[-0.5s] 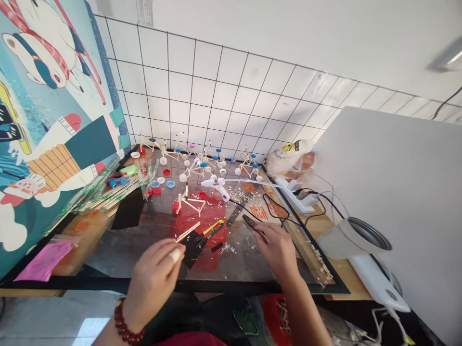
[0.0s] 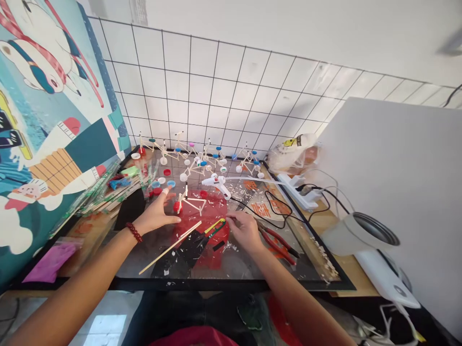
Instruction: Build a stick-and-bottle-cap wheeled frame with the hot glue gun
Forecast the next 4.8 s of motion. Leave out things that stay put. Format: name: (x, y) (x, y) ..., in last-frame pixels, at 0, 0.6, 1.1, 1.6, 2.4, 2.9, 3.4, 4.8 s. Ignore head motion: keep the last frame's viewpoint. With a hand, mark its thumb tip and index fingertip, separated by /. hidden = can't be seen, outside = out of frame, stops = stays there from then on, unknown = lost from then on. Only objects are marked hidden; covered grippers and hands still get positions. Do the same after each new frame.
long wooden stick: (170, 248) (170, 248) (170, 248) (170, 248) (175, 246) (162, 234) (160, 238) (173, 226)
stick frame with red cap wheel: (189, 204) (191, 202) (179, 189) stops
yellow-green utility knife: (214, 228) (214, 228) (214, 228) (214, 228) (210, 233) (211, 222) (221, 215) (227, 216)
left hand: (180, 218)/(173, 187) (186, 212)/(180, 187) (177, 200)/(167, 181) unknown
right hand: (229, 218)/(225, 218) (228, 219)/(224, 220) (228, 219)/(224, 220) (227, 219)/(224, 220) (227, 230)/(212, 225) (226, 226)/(215, 219) (236, 222)/(227, 214) (246, 216)/(239, 211)

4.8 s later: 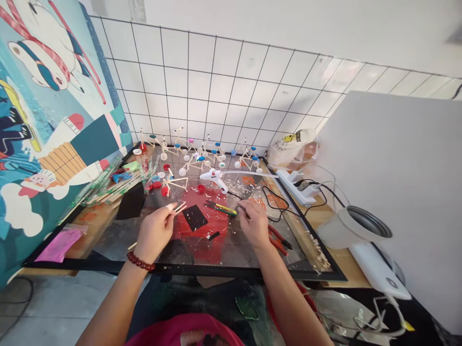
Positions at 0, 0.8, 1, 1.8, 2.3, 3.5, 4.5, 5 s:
long wooden stick: (170, 215) (149, 221) (151, 220) (147, 225) stops
black sandpaper square: (194, 217) (167, 218) (193, 206) (200, 204) (176, 211) (177, 204) stops
small black strip: (214, 235) hidden hidden hidden (225, 231) hidden hidden hidden
red bottle cap: (156, 185) (156, 185) (156, 185) (156, 185) (156, 185) (157, 183) (184, 193) (201, 199)
left hand: (174, 216)/(181, 206) (145, 221)/(149, 211) (146, 220)/(148, 210) (197, 218)/(189, 200) (175, 220)/(171, 199) (157, 185)/(163, 171) unknown
right hand: (241, 209)/(235, 204) (187, 227)/(184, 221) (210, 220)/(205, 211) (210, 214)/(207, 202) (232, 230)/(231, 234) (196, 216)/(192, 219) (202, 209)/(199, 211) (205, 205)/(204, 192)

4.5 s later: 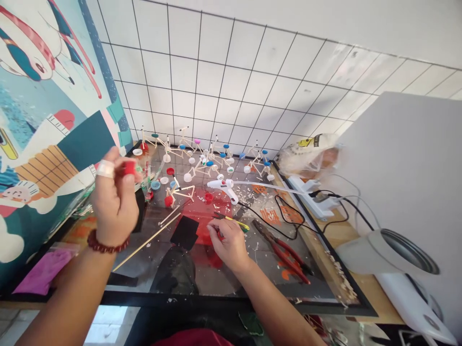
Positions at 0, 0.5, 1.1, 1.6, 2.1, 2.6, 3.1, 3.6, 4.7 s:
red bottle cap: (191, 207) (211, 218) (211, 218) (210, 216) (208, 221) (208, 218) (208, 221) (208, 216) (202, 229)
right hand: (212, 226)/(208, 228) (216, 223)/(215, 208) (214, 226)/(216, 216) (214, 224)/(212, 223) (217, 225)/(215, 229) (223, 223)/(222, 229) (216, 228)/(209, 227) (232, 216)/(227, 226) (203, 232)/(198, 224)

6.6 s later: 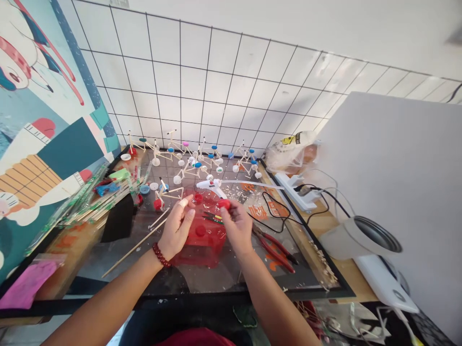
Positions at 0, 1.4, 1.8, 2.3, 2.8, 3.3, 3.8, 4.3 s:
red bottle cap: (224, 205) (196, 210) (199, 212) (198, 212) (200, 213) stops
white hot glue gun: (212, 185) (213, 186) (225, 184) (239, 205) (230, 211) (228, 214) (228, 213) hidden
right hand: (223, 209)/(224, 203) (213, 195)/(219, 186) (226, 193)/(227, 187) (237, 213)/(234, 206) (231, 220)/(227, 214) stops

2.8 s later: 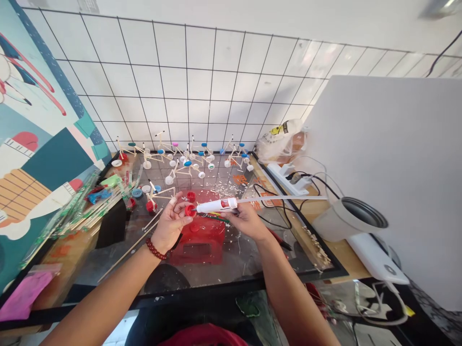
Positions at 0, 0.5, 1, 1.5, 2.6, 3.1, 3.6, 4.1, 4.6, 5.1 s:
short wooden stick: (152, 220) (152, 220) (152, 220) (152, 220) (152, 220) (152, 220) (168, 222) (188, 224) (207, 205) (205, 210)
red bottle cap: (190, 210) (190, 212) (191, 212) (189, 213) (194, 221) (97, 226) (115, 252) (154, 244) (192, 210) (190, 210)
white hot glue gun: (218, 206) (216, 208) (216, 208) hidden (210, 188) stops
left hand: (191, 218)/(182, 194) (193, 219)/(183, 194) (193, 219)/(183, 194) (194, 219)/(180, 193) (198, 227)/(191, 202) (108, 231)/(80, 211) (118, 253)/(100, 238) (156, 248)/(143, 224) (196, 216)/(186, 193) (195, 217)/(184, 192)

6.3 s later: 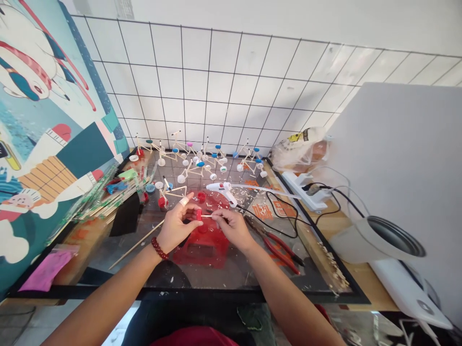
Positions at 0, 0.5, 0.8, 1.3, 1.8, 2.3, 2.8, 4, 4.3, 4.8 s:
left hand: (201, 222)/(194, 193) (199, 221)/(193, 191) (200, 221)/(194, 194) (197, 215)/(197, 197) (201, 220)/(199, 205) (201, 224)/(201, 209) (201, 224)/(201, 211) (201, 225)/(192, 190) stops
right hand: (214, 216)/(209, 220) (210, 221)/(209, 211) (212, 218)/(210, 220) (216, 215)/(210, 212) (215, 221)/(207, 217) (215, 220)/(208, 220) (213, 219)/(206, 221) (211, 218)/(206, 222) (210, 222)/(208, 225) (208, 223)/(205, 227)

